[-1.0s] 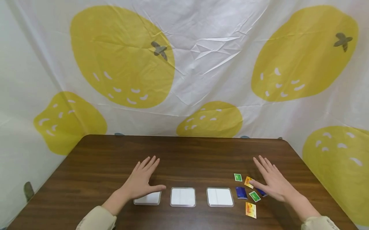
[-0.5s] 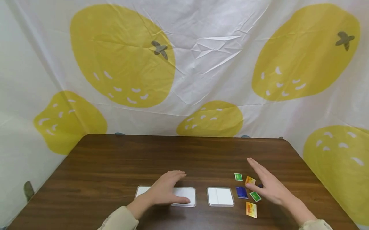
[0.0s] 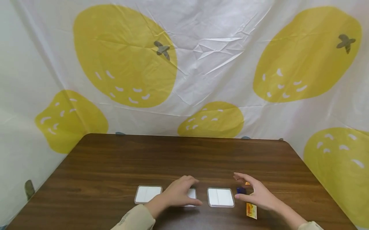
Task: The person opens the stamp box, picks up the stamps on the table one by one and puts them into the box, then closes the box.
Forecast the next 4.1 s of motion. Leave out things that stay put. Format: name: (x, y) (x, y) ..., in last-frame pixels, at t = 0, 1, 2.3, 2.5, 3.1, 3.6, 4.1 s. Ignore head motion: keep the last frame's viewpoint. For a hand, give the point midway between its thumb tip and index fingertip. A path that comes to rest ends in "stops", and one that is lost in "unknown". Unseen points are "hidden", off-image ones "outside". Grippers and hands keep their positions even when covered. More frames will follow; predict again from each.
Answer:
clear plastic box lid: (221, 197) (221, 197) (221, 196) (221, 195) (222, 175) (219, 172) (218, 171)
left hand: (201, 188) (209, 193) stops
right hand: (234, 179) (227, 194) (227, 193) (228, 191) (228, 174) (226, 170) (225, 170)

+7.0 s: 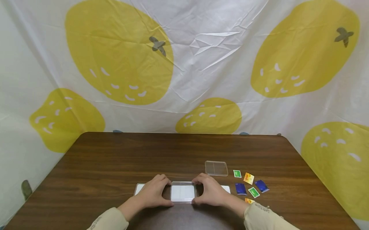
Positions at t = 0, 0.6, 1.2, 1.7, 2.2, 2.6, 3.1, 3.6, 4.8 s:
clear plastic box lid: (183, 191) (186, 170) (185, 167) stops
clear plastic box lid: (139, 188) (139, 188) (139, 188) (139, 188) (139, 188) (139, 188) (139, 188) (153, 196) (151, 196)
white stamp box base: (139, 188) (139, 188) (139, 188) (139, 188) (139, 188) (139, 188) (139, 188) (153, 197) (152, 197)
left hand: (175, 190) (175, 190) (176, 190) (176, 190) (172, 185) (155, 184) (144, 189) stops
right hand: (194, 187) (195, 168) (194, 164) (194, 163) (190, 168) (182, 176) (168, 181) (164, 185) (157, 193)

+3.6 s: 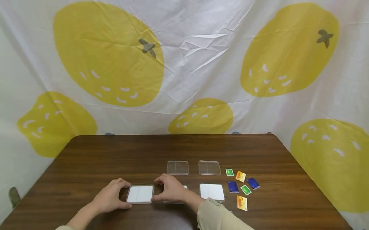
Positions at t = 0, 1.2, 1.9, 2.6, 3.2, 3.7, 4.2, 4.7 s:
clear plastic box lid: (140, 194) (139, 195) (139, 195) (140, 192) (141, 190) (147, 177) (147, 171) (147, 170)
right hand: (157, 186) (150, 195) (152, 193) (154, 189) (155, 186) (159, 175) (159, 168) (159, 166)

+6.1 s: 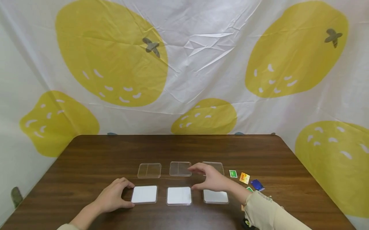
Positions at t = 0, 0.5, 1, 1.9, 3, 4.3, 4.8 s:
left hand: (141, 192) (146, 185) (177, 184) (205, 191) stops
right hand: (192, 174) (211, 181) (222, 184) (238, 175) (235, 168) stops

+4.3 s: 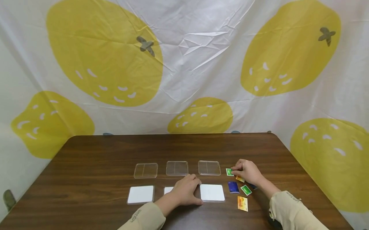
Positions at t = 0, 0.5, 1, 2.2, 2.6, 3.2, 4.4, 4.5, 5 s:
green stamp with white border: (229, 172) (230, 172) (229, 172) (230, 171) (230, 171) (229, 170) (223, 181) (223, 185) (220, 191)
right hand: (231, 168) (230, 168) (231, 167) (232, 166) (231, 165) (232, 164) (228, 175) (227, 178) (223, 183)

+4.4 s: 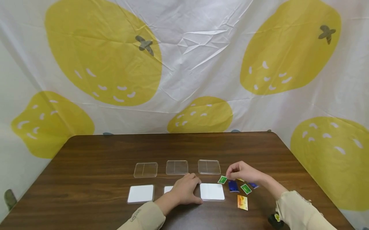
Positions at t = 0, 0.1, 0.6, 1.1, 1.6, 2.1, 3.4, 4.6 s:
green stamp with white border: (223, 180) (222, 184) (219, 190) stops
right hand: (227, 174) (227, 177) (223, 182) (221, 183) (219, 183) (219, 183) (231, 178) (244, 183)

